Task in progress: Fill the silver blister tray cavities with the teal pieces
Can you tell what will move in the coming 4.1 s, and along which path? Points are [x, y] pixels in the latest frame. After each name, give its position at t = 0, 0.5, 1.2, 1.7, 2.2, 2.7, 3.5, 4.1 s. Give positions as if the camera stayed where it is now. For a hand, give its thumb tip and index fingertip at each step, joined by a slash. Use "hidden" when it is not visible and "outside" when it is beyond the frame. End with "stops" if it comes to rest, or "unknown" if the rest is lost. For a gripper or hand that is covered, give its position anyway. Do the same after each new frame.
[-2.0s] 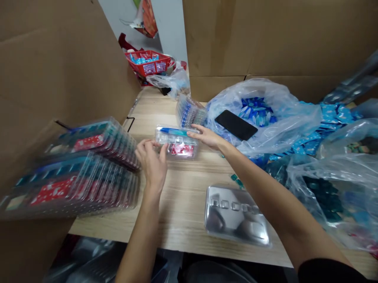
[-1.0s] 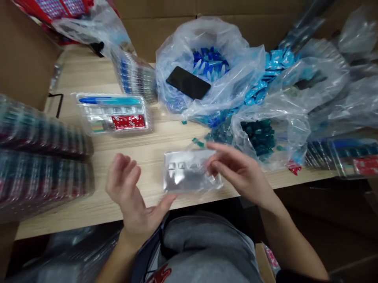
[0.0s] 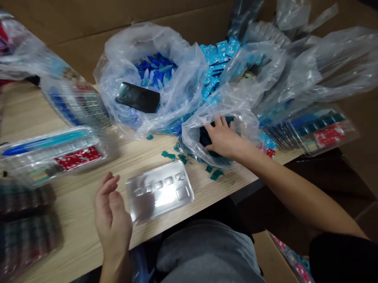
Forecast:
handful of teal pieces: hidden [217, 133] [199, 179] [155, 198] [181, 184] [176, 185] [160, 199] [157, 200]
teal square piece: hidden hidden hidden [134, 193] [120, 194] [132, 191] [128, 187] [128, 187]
left hand: [115, 191]/[119, 179] [99, 208]/[113, 198] [157, 188]/[159, 170] [142, 196]/[141, 185] [129, 196]/[127, 188] [131, 198]/[135, 183] [148, 204]/[149, 189] [146, 205]/[143, 193]
right hand: [211, 149]/[204, 119] [200, 128]/[200, 119] [187, 175]/[170, 157] [151, 197]/[130, 179] [174, 182]/[166, 173] [169, 184]/[163, 175] [153, 197]/[148, 195] [148, 198]/[142, 201]

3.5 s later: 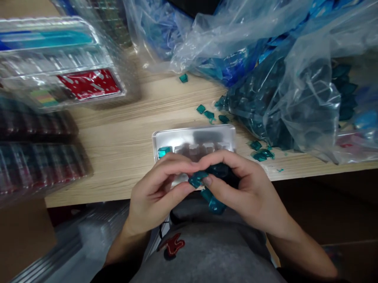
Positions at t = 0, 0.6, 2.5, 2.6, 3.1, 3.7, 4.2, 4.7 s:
handful of teal pieces: [213, 185] [206, 183] [216, 169] [219, 173] [220, 173] [236, 170] [231, 173] [237, 173]
teal square piece: [197, 179] [187, 174] hidden [184, 150] stops
teal square piece: hidden hidden hidden hidden [201, 164] [205, 164] [207, 163] [193, 161]
left hand: [191, 183]/[199, 166] [187, 182]/[188, 167] [203, 184]/[209, 162] [206, 184]/[219, 165] [190, 170]/[196, 163] [215, 175]/[225, 157] [195, 170]/[212, 159] [190, 168]/[194, 154]
right hand: [199, 176]/[194, 172] [191, 175]/[185, 178] [215, 138]/[202, 142] [215, 138]/[204, 143] [203, 168]/[201, 163] [231, 140]/[220, 146] [212, 157]/[207, 153] [217, 151]/[205, 142]

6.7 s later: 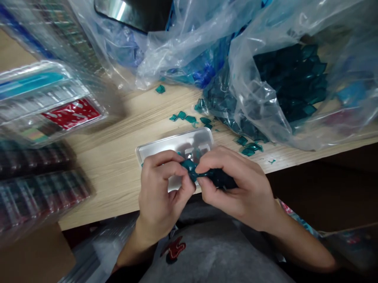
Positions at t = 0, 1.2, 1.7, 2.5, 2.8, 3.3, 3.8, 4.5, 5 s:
handful of teal pieces: [217, 177] [263, 173] [247, 171] [235, 174] [240, 179] [242, 185] [255, 163] [225, 188] [200, 210]
teal square piece: [189, 167] [141, 191] [166, 172] [189, 154] stops
teal square piece: hidden hidden hidden [213, 173] [217, 186] [214, 187] [206, 152] [204, 150] [202, 152]
left hand: [183, 172]/[184, 173] [146, 192]/[139, 203] [195, 166]/[202, 166] [206, 177]/[215, 177] [214, 194]/[218, 173] [213, 195]/[209, 184] [206, 158]/[207, 153] [151, 185]/[147, 181] [183, 227]/[189, 223]
right hand: [199, 178]/[197, 183] [239, 171]/[257, 176] [229, 167]/[232, 165] [214, 171]/[210, 168] [215, 172]/[211, 176] [216, 183]/[199, 170] [235, 154]/[227, 150] [198, 156]/[200, 151] [183, 220]/[173, 200]

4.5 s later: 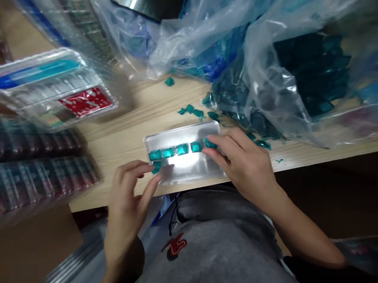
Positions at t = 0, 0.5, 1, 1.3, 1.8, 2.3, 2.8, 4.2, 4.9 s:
clear blister tray: [186, 153] [186, 153] [186, 153] [186, 153] [186, 151] [108, 159] [124, 154] stops
handful of teal pieces: [230, 181] [204, 199] [269, 201] [251, 209] [213, 205] [228, 194] [190, 183] [232, 170] [211, 177]
teal square piece: [155, 155] [155, 155] [155, 155] [155, 155] [155, 155] [100, 165] [112, 166] stops
teal square piece: [168, 152] [168, 152] [168, 152] [168, 152] [168, 152] [103, 158] [116, 159] stops
teal square piece: [182, 149] [182, 149] [182, 149] [182, 149] [182, 149] [106, 150] [120, 151] stops
teal square piece: [197, 146] [197, 146] [197, 146] [197, 146] [197, 146] [110, 140] [124, 144] stops
teal square piece: [210, 143] [128, 136] stops
teal square piece: hidden hidden hidden hidden hidden hidden [169, 184] [180, 143] [179, 142]
left hand: [156, 174]/[153, 170] [186, 215]/[192, 211] [187, 178]/[186, 185] [185, 177]/[182, 183] [193, 183]/[196, 183] [113, 183]/[119, 174] [173, 182]/[178, 184] [175, 153]/[181, 149] [199, 168]/[209, 161]
right hand: [204, 148]/[206, 144] [186, 208]/[177, 188] [258, 183]/[248, 177] [231, 200]/[224, 193] [199, 206]/[189, 180] [212, 184]/[204, 173] [176, 184]/[167, 171] [223, 148]/[209, 140] [195, 151]/[187, 130]

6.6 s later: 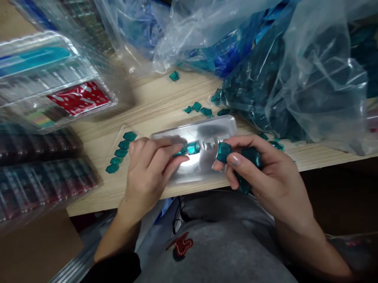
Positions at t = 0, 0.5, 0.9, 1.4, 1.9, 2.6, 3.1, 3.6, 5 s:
handful of teal pieces: [243, 163] [249, 165] [242, 166] [271, 161] [262, 164] [239, 184] [224, 180] [213, 184] [266, 146]
teal square piece: [223, 152] [227, 152] [218, 160] [209, 147] [215, 142] [208, 140] stops
teal square piece: hidden hidden hidden hidden hidden [154, 164] [161, 155] [164, 153] [164, 153]
left hand: [182, 155]/[188, 147] [175, 159]/[185, 157] [193, 176]/[201, 160] [206, 152]/[217, 136] [210, 152]/[222, 131] [163, 172]/[158, 163] [163, 162]/[164, 142] unknown
right hand: [224, 150]/[219, 145] [228, 152]/[221, 144] [214, 165]/[215, 153] [243, 150]/[234, 140] [236, 168]/[226, 133] [217, 174]/[208, 134] [220, 178]/[207, 141] [214, 165]/[201, 148] [242, 141]/[223, 134]

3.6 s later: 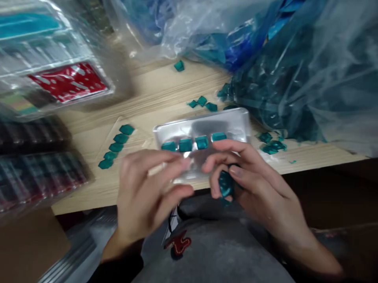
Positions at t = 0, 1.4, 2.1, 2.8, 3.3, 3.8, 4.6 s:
clear blister tray: [203, 144] [203, 144] [201, 148] [203, 178] [113, 149] [89, 172] [89, 172]
handful of teal pieces: [226, 185] [282, 146] [286, 174] [294, 222] [248, 172] [217, 168] [212, 184]
teal square piece: [202, 142] [202, 142] [202, 142] [185, 173] [107, 146] [80, 166] [80, 166]
teal square piece: [185, 145] [185, 145] [185, 145] [161, 175] [115, 176] [71, 177] [71, 177]
teal square piece: [219, 138] [219, 138] [219, 138] [212, 175] [114, 138] [88, 154] [88, 154]
teal square piece: [169, 146] [169, 146] [169, 146] [138, 177] [98, 183] [61, 189] [61, 189]
teal square piece: hidden [248, 135] [241, 138] hidden [115, 129] [89, 144] [89, 144]
teal square piece: hidden hidden hidden hidden [236, 189] [196, 188] [157, 175]
right hand: [227, 165]/[214, 146] [255, 140]/[235, 132] [245, 147]/[231, 132] [255, 212]/[250, 172] [258, 137]/[250, 135] [226, 149]/[195, 132] [191, 194]/[185, 172]

